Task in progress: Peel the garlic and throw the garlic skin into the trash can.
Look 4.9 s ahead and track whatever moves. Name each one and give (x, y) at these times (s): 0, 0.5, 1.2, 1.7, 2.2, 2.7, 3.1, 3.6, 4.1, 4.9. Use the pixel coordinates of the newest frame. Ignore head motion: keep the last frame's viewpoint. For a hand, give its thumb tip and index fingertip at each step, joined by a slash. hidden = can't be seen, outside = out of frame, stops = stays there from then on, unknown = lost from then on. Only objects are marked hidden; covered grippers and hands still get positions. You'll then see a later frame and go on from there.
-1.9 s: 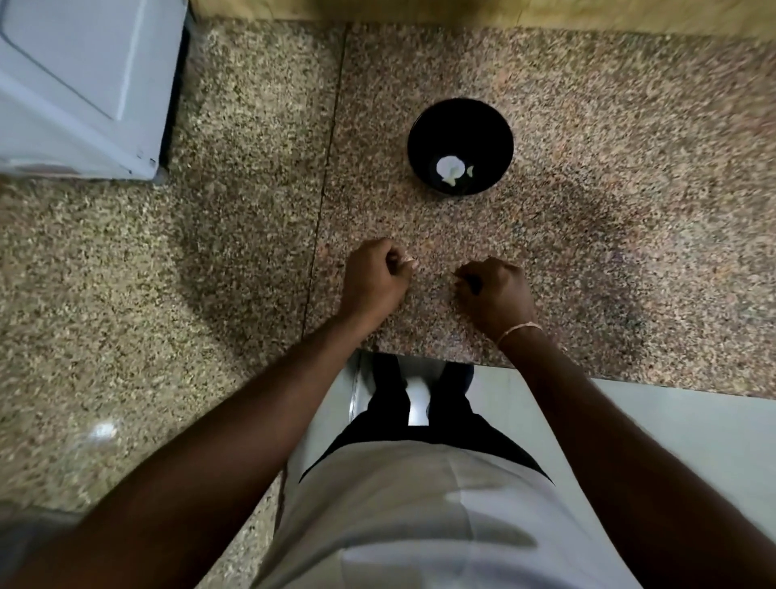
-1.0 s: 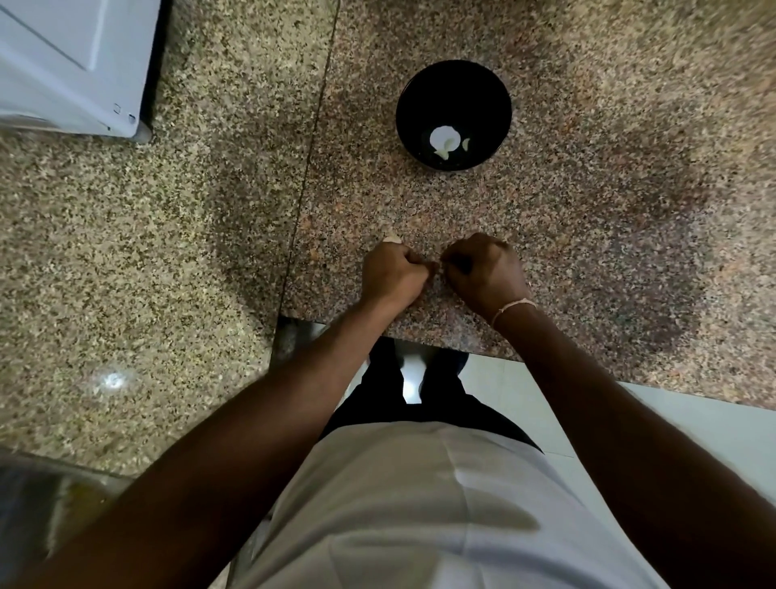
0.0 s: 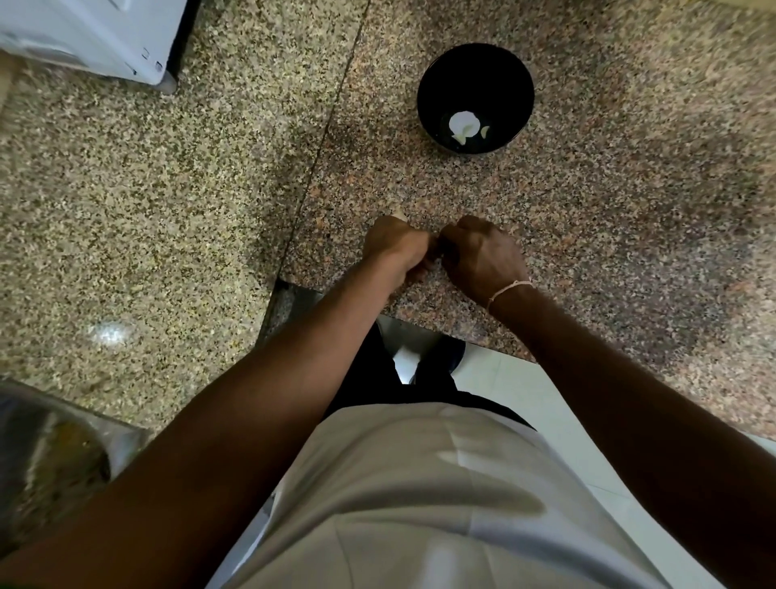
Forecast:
small garlic clove: (437, 251) (436, 252) (449, 249) (449, 248) (459, 246) stops
left hand: (430, 247)/(424, 252) (427, 255)/(426, 257) (442, 252)/(445, 254) (443, 252)/(448, 259) (444, 247)/(448, 254) stops
right hand: (448, 245)/(448, 247) (452, 246)/(450, 252) (458, 252)/(458, 243) (453, 256)/(455, 246) (465, 247)/(465, 241) (468, 245)/(470, 243) (463, 245)/(465, 240) (461, 250)/(460, 243) (465, 246)/(460, 239) (464, 255)/(465, 245)

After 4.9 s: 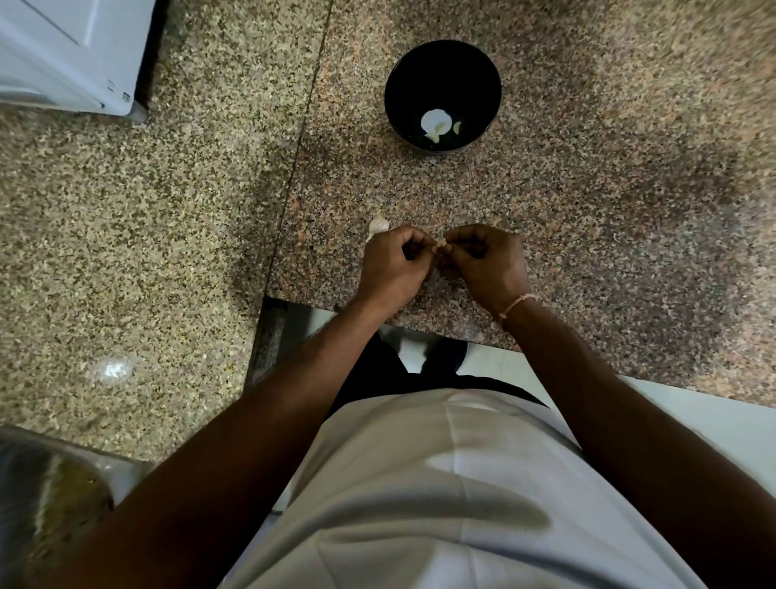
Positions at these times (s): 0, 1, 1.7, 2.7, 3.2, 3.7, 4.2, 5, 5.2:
small garlic clove: (440, 244) (448, 251) (445, 250) (449, 244) (449, 245) (441, 237) (433, 237) (420, 238) (415, 233)
left hand: (430, 252)/(433, 251) (428, 259)/(432, 246) (436, 253)/(432, 247) (414, 258)/(425, 223) (441, 239)/(446, 237) (425, 235)/(429, 233) (419, 238)/(425, 236) (407, 231)/(414, 253) (389, 230)/(399, 244)
right hand: (449, 252)/(449, 242) (454, 257)/(467, 228) (453, 257)/(466, 225) (460, 252)/(470, 223) (457, 249)/(467, 225) (464, 246)/(452, 243) (460, 239)/(458, 236) (426, 241)/(427, 230) (423, 233)/(424, 227)

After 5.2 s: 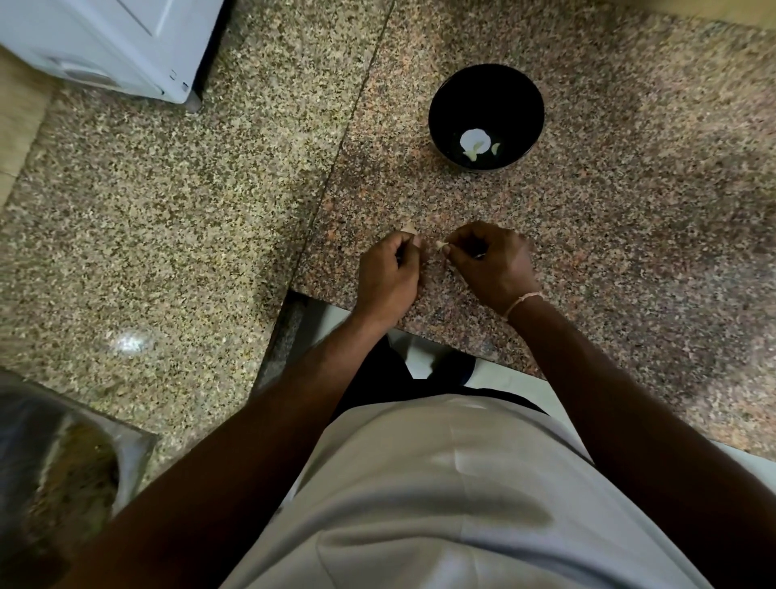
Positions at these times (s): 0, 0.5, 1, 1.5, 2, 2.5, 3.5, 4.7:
small garlic clove: (441, 245) (433, 217) (425, 223) stops
left hand: (417, 239)/(424, 254) (416, 241)/(417, 253) (432, 256)/(435, 274) (430, 275)/(436, 269) (405, 287)/(411, 284) (442, 283)/(452, 276) (417, 281)/(425, 270) (467, 296)/(455, 284)
right hand: (449, 246)/(451, 240) (445, 223)/(438, 216) (469, 256)/(465, 254) (484, 268)/(470, 252) (441, 298)/(459, 265) (486, 279)/(481, 273) (460, 278)/(455, 267) (499, 269)/(499, 260)

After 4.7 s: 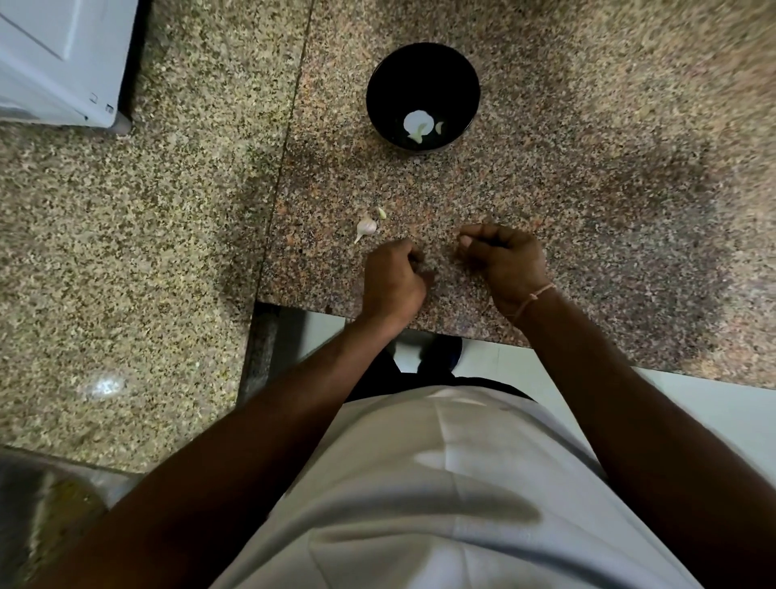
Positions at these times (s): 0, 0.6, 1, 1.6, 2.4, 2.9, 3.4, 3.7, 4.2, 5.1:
left hand: (436, 278)/(423, 268) (418, 262)/(426, 256) (413, 259)/(410, 263) (427, 255)/(430, 256) (426, 262)/(420, 264) (406, 280)/(403, 282) (310, 452)/(305, 460) outside outside outside
right hand: (463, 246)/(461, 237) (466, 247)/(466, 237) (465, 250)/(466, 240) (468, 251)/(468, 241) (465, 256)/(466, 247) (442, 268)/(441, 260) (326, 426)/(317, 417) outside outside (321, 577)/(316, 588)

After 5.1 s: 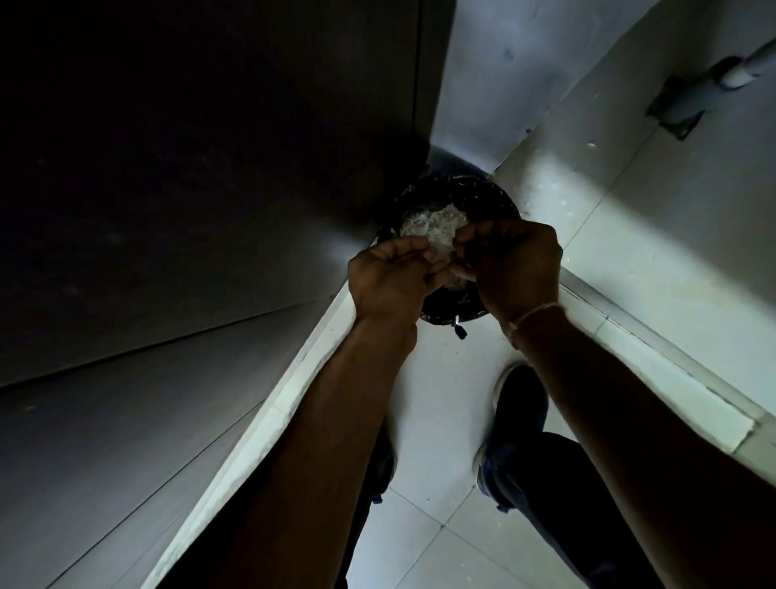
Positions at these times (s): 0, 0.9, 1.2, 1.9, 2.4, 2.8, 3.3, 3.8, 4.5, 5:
left hand: (426, 267)/(429, 256) (450, 261)/(454, 247) (457, 254)/(454, 241) (446, 247)/(454, 235) (465, 264)/(486, 184) (640, 225)/(681, 110) unknown
right hand: (464, 256)/(459, 243) (479, 250)/(464, 232) (484, 250)/(466, 234) (479, 247)/(455, 224) (545, 201)/(537, 153) unknown

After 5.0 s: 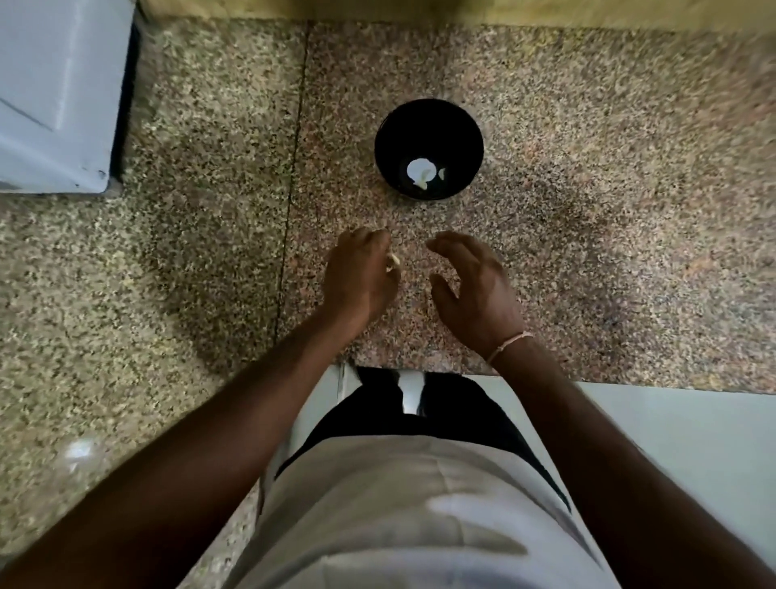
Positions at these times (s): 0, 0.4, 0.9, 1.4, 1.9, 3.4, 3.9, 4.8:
small garlic clove: (400, 236) (410, 211) (423, 175) (420, 193) stops
partial garlic bulb with stem: (392, 261) (392, 261) (392, 261) (392, 261) (399, 243) outside outside outside
left hand: (394, 265)/(387, 246) (393, 250)/(395, 248) (418, 167)/(418, 154) (363, 262)/(369, 251) (392, 250)/(392, 241) outside outside outside
right hand: (441, 278)/(434, 244) (443, 266)/(438, 236) (448, 176)/(444, 152) (397, 266)/(392, 248) (404, 247)/(405, 231) outside outside outside

